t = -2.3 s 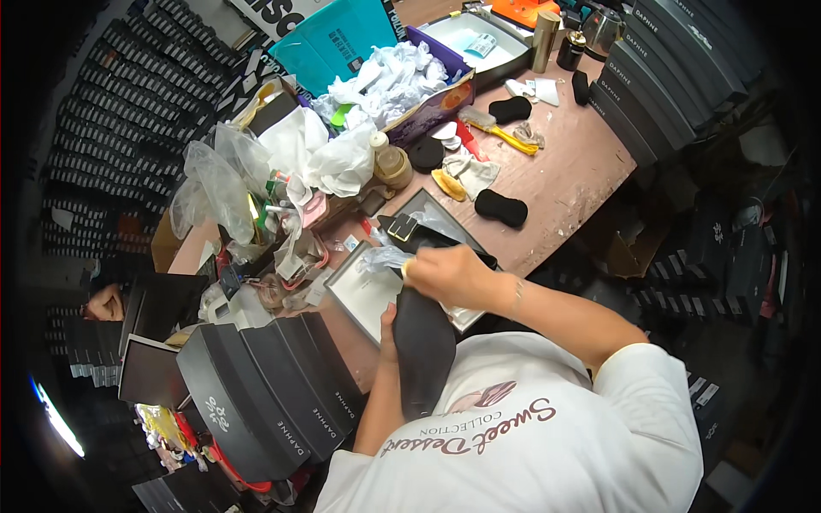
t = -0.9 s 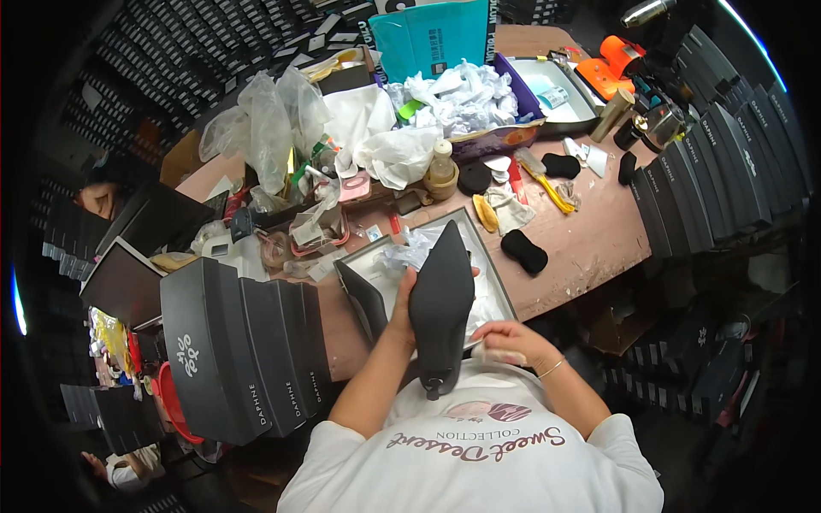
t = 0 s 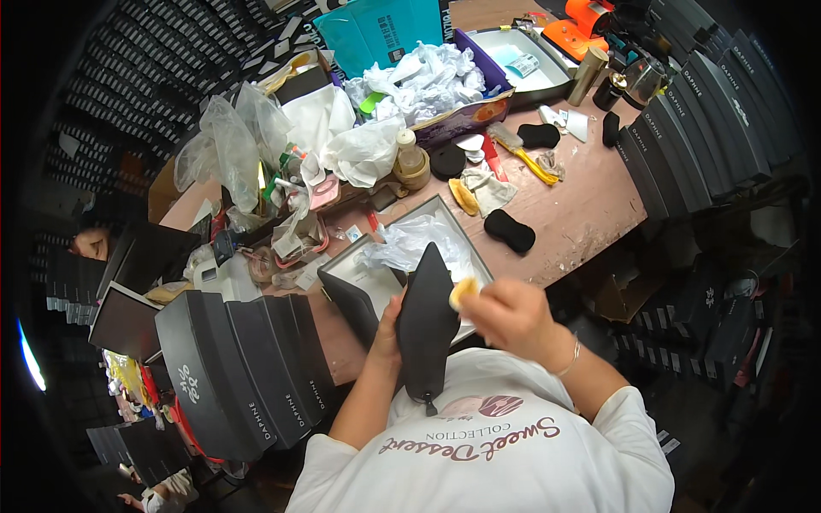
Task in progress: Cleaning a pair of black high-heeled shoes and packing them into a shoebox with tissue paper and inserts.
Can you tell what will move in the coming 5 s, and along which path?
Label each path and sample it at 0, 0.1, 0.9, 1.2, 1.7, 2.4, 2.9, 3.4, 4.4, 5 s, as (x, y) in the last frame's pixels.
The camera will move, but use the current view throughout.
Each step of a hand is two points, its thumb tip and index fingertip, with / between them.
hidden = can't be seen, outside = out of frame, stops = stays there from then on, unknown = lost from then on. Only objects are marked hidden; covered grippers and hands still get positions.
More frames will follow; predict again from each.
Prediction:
black high-heeled shoe with buckle: (350, 305) (350, 305) (350, 305) (350, 305) (355, 309) (388, 327) (434, 329) (420, 304) (406, 324) (353, 325)
black high-heeled shoe with buckle: (427, 321) (425, 318) (439, 297) (439, 308) (443, 260) stops
black oblong sponge: (509, 230) (509, 230) (498, 234) (432, 266) (481, 237) (412, 273) (421, 255) (446, 166) hidden (439, 319)
yellow rubber cleaning piece: (463, 294) (501, 224) (526, 189) stops
left hand: (385, 292)/(435, 278) (381, 289)/(442, 275) (407, 272)/(454, 273) (412, 276)/(450, 281) (369, 311)/(333, 302) (354, 340)/(382, 311) (405, 311)/(438, 302) (379, 292)/(419, 283) (373, 312)/(412, 301) (357, 321)/(386, 313)
right hand: (470, 309)/(471, 297) (500, 238)/(503, 231) (501, 247)/(499, 230) (442, 278)/(447, 269) (486, 221)/(475, 220) (417, 298)/(413, 280) (430, 265)/(433, 259) (449, 170)/(447, 161) (417, 346)/(413, 338) (444, 341)/(429, 334)

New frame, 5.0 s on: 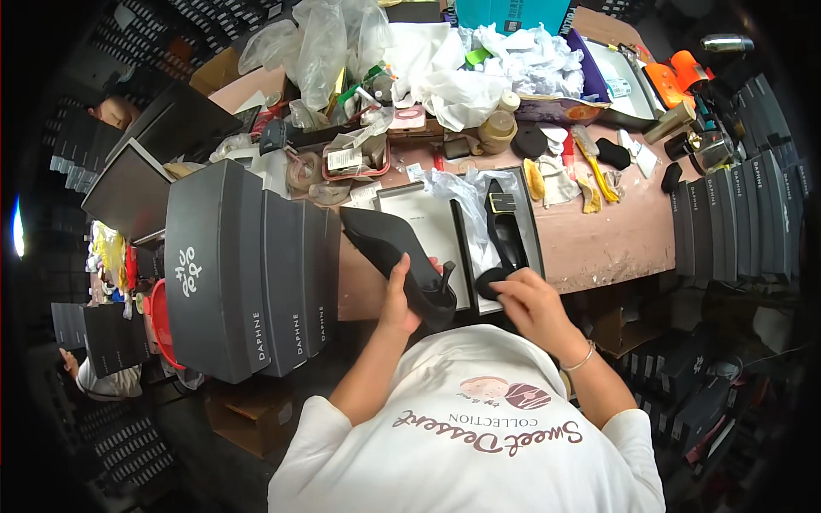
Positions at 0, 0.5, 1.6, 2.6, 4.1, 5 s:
black high-heeled shoe with buckle: (399, 260) (406, 244) (453, 294) (392, 299) (425, 229) (425, 229)
black high-heeled shoe with buckle: (505, 233) (505, 233) (505, 233) (505, 233) (481, 297) (494, 247)
black oblong sponge: (494, 282) (438, 315) (456, 277) (461, 354) hidden (531, 263)
left hand: (403, 258)/(431, 260) (399, 252)/(429, 232) (443, 294)/(475, 300) (399, 252)/(425, 254) (451, 254)/(483, 257) (455, 226)/(468, 223)
right hand: (494, 306)/(484, 293) (462, 322)/(447, 309) (463, 302)/(443, 268) (466, 329)/(450, 325) (478, 278)/(475, 265) (519, 278)/(527, 258)

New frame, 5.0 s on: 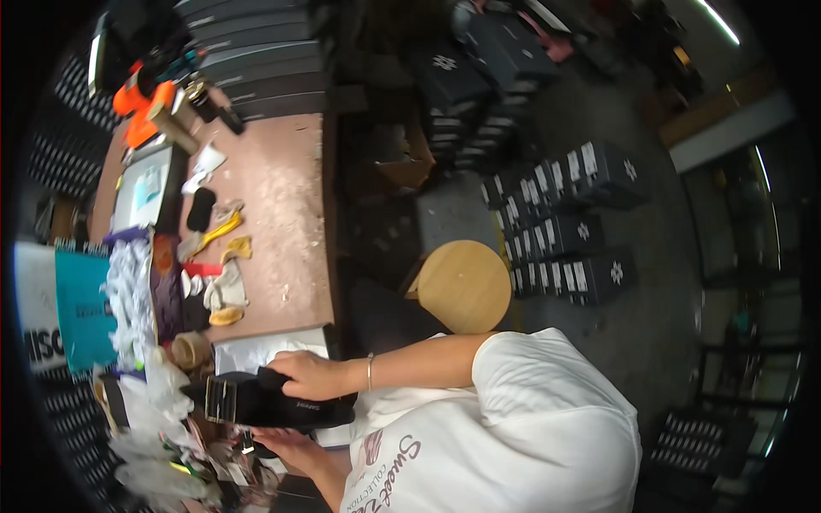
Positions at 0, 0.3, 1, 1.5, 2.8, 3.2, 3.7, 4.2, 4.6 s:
black high-heeled shoe with buckle: (257, 451) (257, 451) (257, 451) (257, 451) (257, 451) (257, 451) (241, 453) (278, 452) (252, 479)
black high-heeled shoe with buckle: (269, 400) (267, 441) (290, 444) (261, 449) (280, 473) (288, 422) (250, 297) (257, 319) (267, 400)
black oblong sponge: (272, 380) (265, 411) (287, 385) (302, 367) (288, 322) (248, 302) stops
left hand: (258, 433)/(260, 407) (286, 425)/(295, 404) (295, 421)/(295, 404) (270, 424)/(264, 405) (267, 422)/(271, 407) (311, 385)/(318, 366) (277, 419)/(263, 428) (298, 453)/(290, 449) (285, 437)/(296, 411)
right hand: (289, 388)/(272, 376) (289, 420)/(262, 406) (318, 413)/(311, 410) (310, 388)/(297, 386) (283, 326)/(276, 330) (306, 414)/(264, 388) (283, 298)/(282, 330) (285, 326)/(287, 350) (290, 394)/(312, 403)

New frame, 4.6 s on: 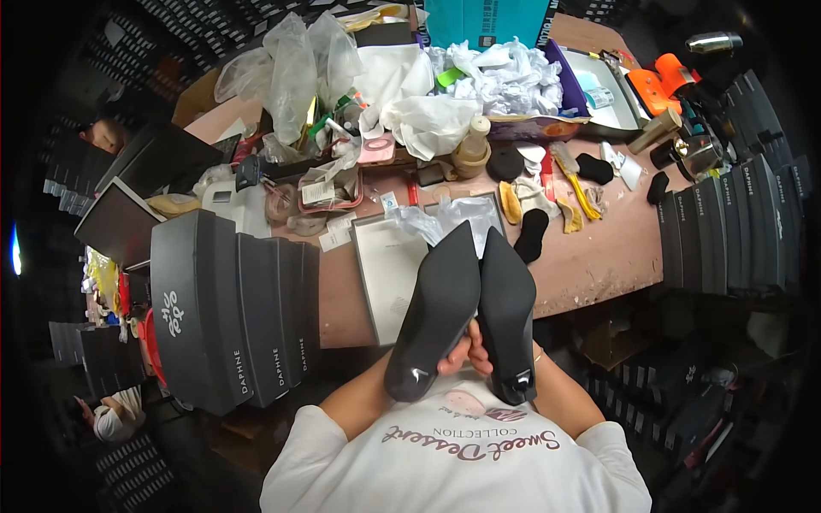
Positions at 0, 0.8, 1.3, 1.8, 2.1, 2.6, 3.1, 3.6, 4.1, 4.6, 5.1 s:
black high-heeled shoe with buckle: (436, 308) (378, 301) (419, 286) (469, 290) (434, 282) (427, 274) (441, 302) (430, 306) (445, 324) (420, 293) (389, 288)
black high-heeled shoe with buckle: (508, 312) (454, 297) (486, 270) stops
black oblong sponge: (531, 235) (531, 235) (531, 235) (531, 235) (531, 235) (541, 245) (430, 318) (433, 281) (437, 235) (476, 232) hidden
left hand: (444, 313)/(479, 329) (374, 311)/(362, 285) (387, 316)/(370, 280) (422, 343)/(400, 302) (431, 304)/(411, 273) (431, 279)/(446, 287) (441, 314)/(453, 309) (433, 320)/(446, 318) (456, 316)/(455, 300) (428, 305)/(431, 284) (462, 292)/(459, 249)
right hand: (490, 318)/(475, 337) (476, 308)/(487, 281) (433, 338)/(426, 315) (458, 322)/(444, 308) (459, 329)/(467, 296) (540, 250)/(547, 232) (433, 342)/(446, 340) (438, 372)/(446, 370) (441, 250)/(448, 247) (469, 234)/(470, 214) (439, 237)/(445, 233)

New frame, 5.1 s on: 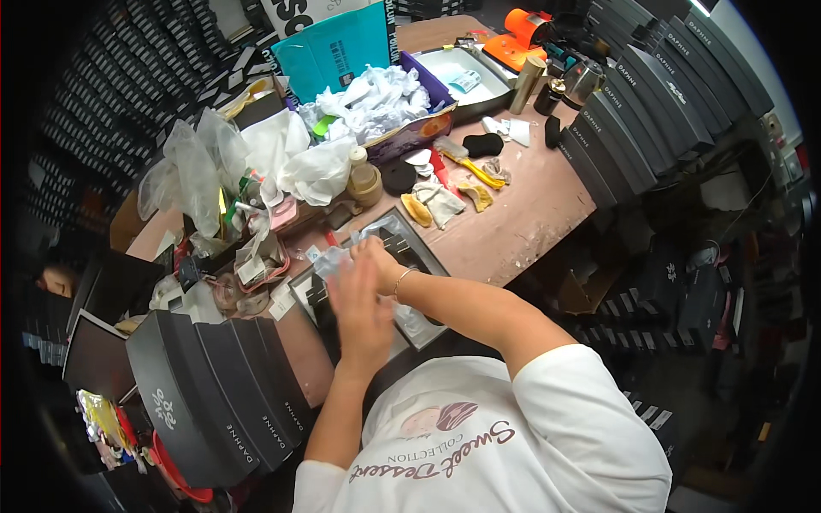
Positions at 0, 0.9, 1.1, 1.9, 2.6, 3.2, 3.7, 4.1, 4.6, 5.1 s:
translucent white wrapping sheet: (333, 262) (333, 262) (333, 262) (316, 283) (366, 337) (363, 335) (380, 315) (384, 328) (382, 319) (387, 318)
left hand: (388, 300)/(368, 265) (502, 338)/(518, 322) (403, 292)/(376, 278) (308, 294)/(313, 276) (341, 311)/(340, 300) (303, 313)/(304, 308) (314, 333)/(310, 331) (321, 357)/(313, 347) (303, 345)/(301, 342) (322, 352)/(315, 350)
right hand: (362, 267)/(366, 262) (392, 231)/(394, 228) (431, 205)/(434, 187) (386, 310)/(374, 305) (423, 336)/(413, 330) (442, 305)/(444, 300) (461, 264)/(465, 258) (460, 279)/(462, 272) (469, 262)/(462, 261) (464, 280)/(464, 257)

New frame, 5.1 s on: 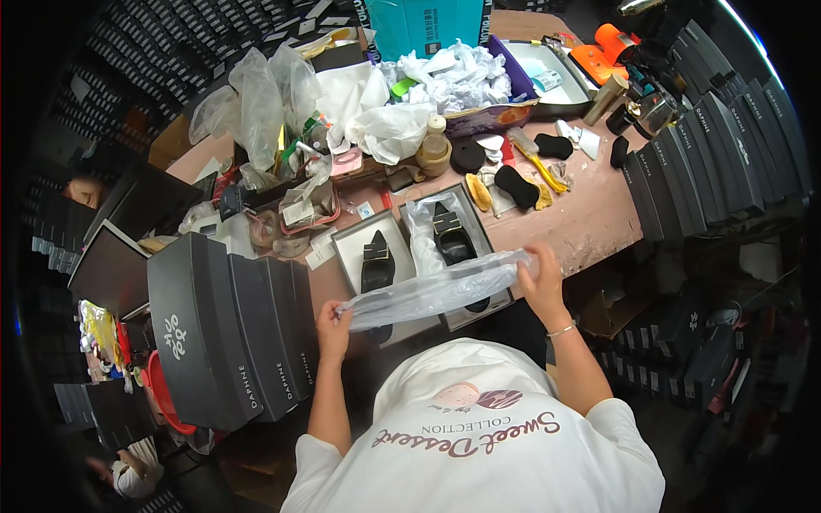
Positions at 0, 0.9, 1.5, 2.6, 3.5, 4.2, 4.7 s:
black high-heeled shoe with buckle: (377, 280) (377, 280) (377, 280) (377, 280) hidden (374, 313) (429, 353)
translucent white wrapping sheet: (434, 291) (425, 286) (444, 295) (427, 272) (421, 271) (436, 243) (407, 287)
left hand: (352, 310)/(344, 306) (355, 296)/(354, 289) (341, 300)/(352, 295) (358, 289)/(360, 267) (371, 254)/(368, 246) (360, 336)/(357, 309) (408, 304)/(419, 294)
right hand: (512, 272)/(518, 250) (503, 258)/(508, 244) (537, 261)/(536, 260) (498, 266)/(494, 233) (463, 277)/(469, 278) (452, 258)/(444, 243) (470, 312)/(455, 305)

